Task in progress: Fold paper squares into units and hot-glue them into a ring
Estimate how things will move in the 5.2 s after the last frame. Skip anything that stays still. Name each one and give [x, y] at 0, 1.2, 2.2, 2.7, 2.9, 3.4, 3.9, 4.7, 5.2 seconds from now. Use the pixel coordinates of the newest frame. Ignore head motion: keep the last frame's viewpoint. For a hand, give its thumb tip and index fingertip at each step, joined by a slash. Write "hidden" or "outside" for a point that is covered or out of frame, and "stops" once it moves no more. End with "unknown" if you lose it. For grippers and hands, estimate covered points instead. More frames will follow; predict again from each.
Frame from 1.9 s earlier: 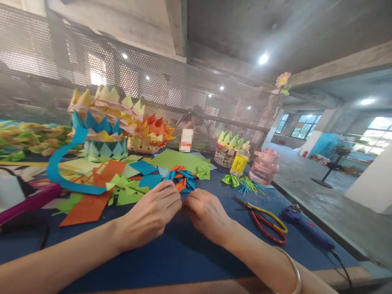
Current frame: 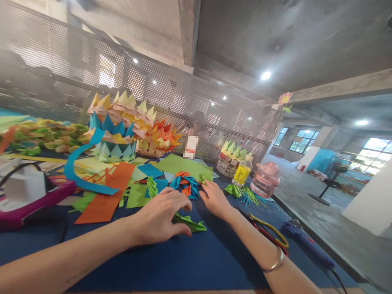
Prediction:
chain of green folded paper units: [190, 223] [190, 223] [190, 223] [190, 223] [190, 223] [190, 223] [190, 223] [190, 223] [202, 231]
green folded paper unit: [202, 180] [188, 195] [193, 195] [188, 214] [187, 217] [188, 200] [194, 195] [194, 199] [211, 207]
left hand: [188, 230]/[188, 213] [190, 200]/[193, 193] [192, 199]/[188, 201] unknown
right hand: [201, 191]/[198, 187] [193, 195]/[192, 196] [203, 188]/[195, 192] [189, 213]/[186, 206] [188, 218]/[189, 213] [193, 199]/[193, 203] [192, 200]/[192, 200] [196, 201]/[191, 201] [220, 209]/[212, 200]

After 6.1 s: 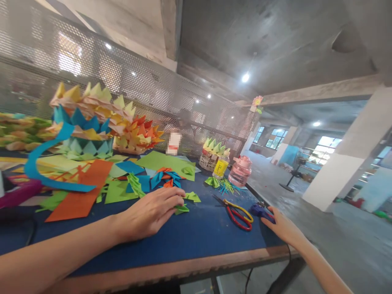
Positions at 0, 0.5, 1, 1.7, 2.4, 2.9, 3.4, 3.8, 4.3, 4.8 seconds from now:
blue hot glue gun: [263, 212] [261, 210] [265, 188] [200, 187] [197, 195] [197, 195] [199, 194] [233, 196] [258, 208] [260, 215]
chain of green folded paper units: [181, 209] [181, 205] [179, 202] [171, 190] [173, 191] [172, 190] [170, 185] [172, 191] stops
left hand: [175, 207]/[183, 207] [177, 208]/[180, 210] [179, 203]/[171, 208] [165, 190]/[164, 197] [170, 191]/[165, 199] [169, 189]/[165, 197] [167, 185]/[163, 191] [167, 190]/[164, 197] [165, 192]/[164, 199] [166, 193]/[164, 200]
right hand: [263, 216]/[265, 209] [265, 213]/[263, 212] [253, 193]/[251, 191] [198, 197]/[197, 200] [194, 206]/[193, 204] [193, 206]/[193, 205] [196, 204]/[198, 205] [229, 203]/[232, 198] [254, 215]/[258, 209] [261, 221]/[261, 211]

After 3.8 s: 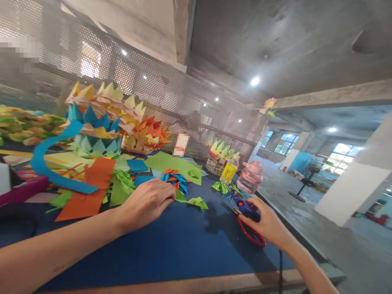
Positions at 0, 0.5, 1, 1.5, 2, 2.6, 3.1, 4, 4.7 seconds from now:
blue hot glue gun: [246, 207] [275, 222] [277, 230] [283, 234] stops
green folded paper unit: [198, 203] [198, 203] [198, 203] [198, 203] [191, 200] [186, 197] [183, 199] [184, 201] [187, 203]
left hand: [174, 195]/[170, 202] [172, 197]/[171, 205] [172, 199]/[170, 205] [171, 204]/[168, 208] [170, 202]/[168, 206] [169, 197]/[167, 200] [171, 197]/[169, 200] [171, 197]/[167, 203] [173, 197]/[182, 193]
right hand: [241, 214]/[243, 208] [269, 229]/[272, 223] [277, 238]/[276, 225] [203, 191]/[213, 205] [194, 202]/[194, 199] [187, 196]/[189, 199] [185, 199]/[186, 201] [184, 202]/[184, 206] [181, 207]/[183, 208]

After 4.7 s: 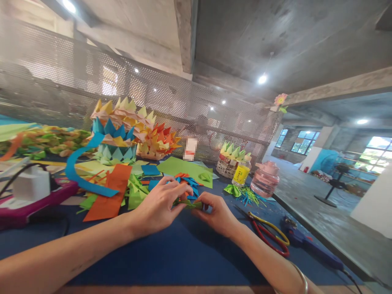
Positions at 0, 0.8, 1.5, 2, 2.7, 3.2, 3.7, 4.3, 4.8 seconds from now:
blue hot glue gun: [309, 242] [309, 242] [309, 242] [309, 242] [309, 242] [309, 242] [309, 242] [292, 230] [300, 234]
chain of green folded paper units: [190, 204] [191, 213] [190, 209] [191, 210] [194, 211] [194, 211] [195, 211] [195, 209] [194, 207]
left hand: [184, 200]/[192, 195] [186, 209]/[182, 216] [182, 206]/[184, 206] [184, 209]/[191, 206] [189, 209]/[203, 208] [189, 211]/[196, 213] [190, 213]/[190, 216] [191, 209]/[190, 216] [189, 208]/[188, 213]
right hand: [193, 210]/[194, 211] [189, 216]/[191, 220] [197, 200]/[194, 197] [206, 196]/[199, 198] [209, 210]/[198, 206] [202, 213]/[195, 207] [206, 213]/[194, 207] [295, 235]/[279, 217] [314, 244]/[304, 228]

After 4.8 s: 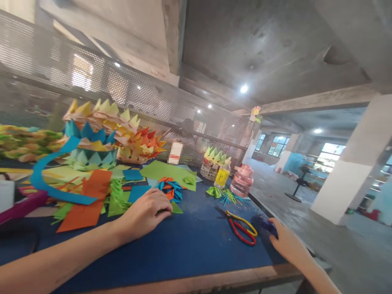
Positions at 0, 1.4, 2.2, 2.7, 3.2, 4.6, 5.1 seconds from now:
blue hot glue gun: [265, 225] [198, 210] [199, 209] [222, 213] [268, 224] [268, 230] [268, 230]
chain of green folded paper units: [176, 209] [173, 209] [172, 206] [172, 203] [175, 208] [170, 203] [169, 203]
green folded paper unit: [189, 180] [189, 180] [189, 180] [189, 180] [189, 180] [189, 178] [179, 201]
left hand: [172, 210]/[170, 215] [172, 207]/[168, 215] [170, 204]/[166, 211] [169, 201]/[165, 209] [171, 205]/[167, 213] [166, 202]/[162, 209] [164, 204]/[163, 208]
right hand: [274, 232]/[268, 220] [201, 219]/[204, 220] [204, 218]/[205, 218] [227, 219]/[223, 215] [266, 230]/[266, 223] [186, 178]/[188, 175] [182, 202]/[182, 203]

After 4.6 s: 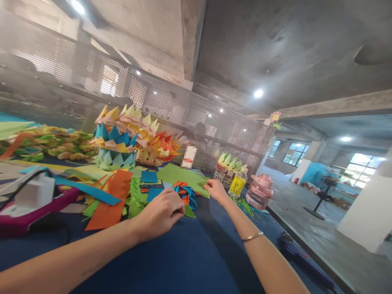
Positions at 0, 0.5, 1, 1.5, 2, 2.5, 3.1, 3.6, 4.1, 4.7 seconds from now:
chain of green folded paper units: [188, 212] [186, 212] [186, 210] [186, 211] [186, 211] [188, 212] [188, 216] [191, 224] [189, 222] [187, 219]
green folded paper unit: [204, 185] [197, 210] [196, 212] [194, 214] [194, 215] [198, 216] [200, 220] [199, 226] [196, 223] [198, 222]
left hand: [183, 210]/[180, 217] [182, 211]/[181, 216] [182, 210]/[181, 213] [181, 211]/[180, 214] [182, 210]/[180, 215] [183, 211]/[181, 217] [184, 216]/[193, 205] [184, 221]/[182, 226] [183, 218]/[181, 224] [180, 222]/[179, 223]
right hand: [201, 185]/[203, 182] [199, 211]/[200, 213] [199, 213]/[200, 216] [197, 216]/[197, 217] [196, 217]/[196, 221] [194, 219]/[191, 212] [194, 221]/[191, 222] [190, 225]/[189, 229] stops

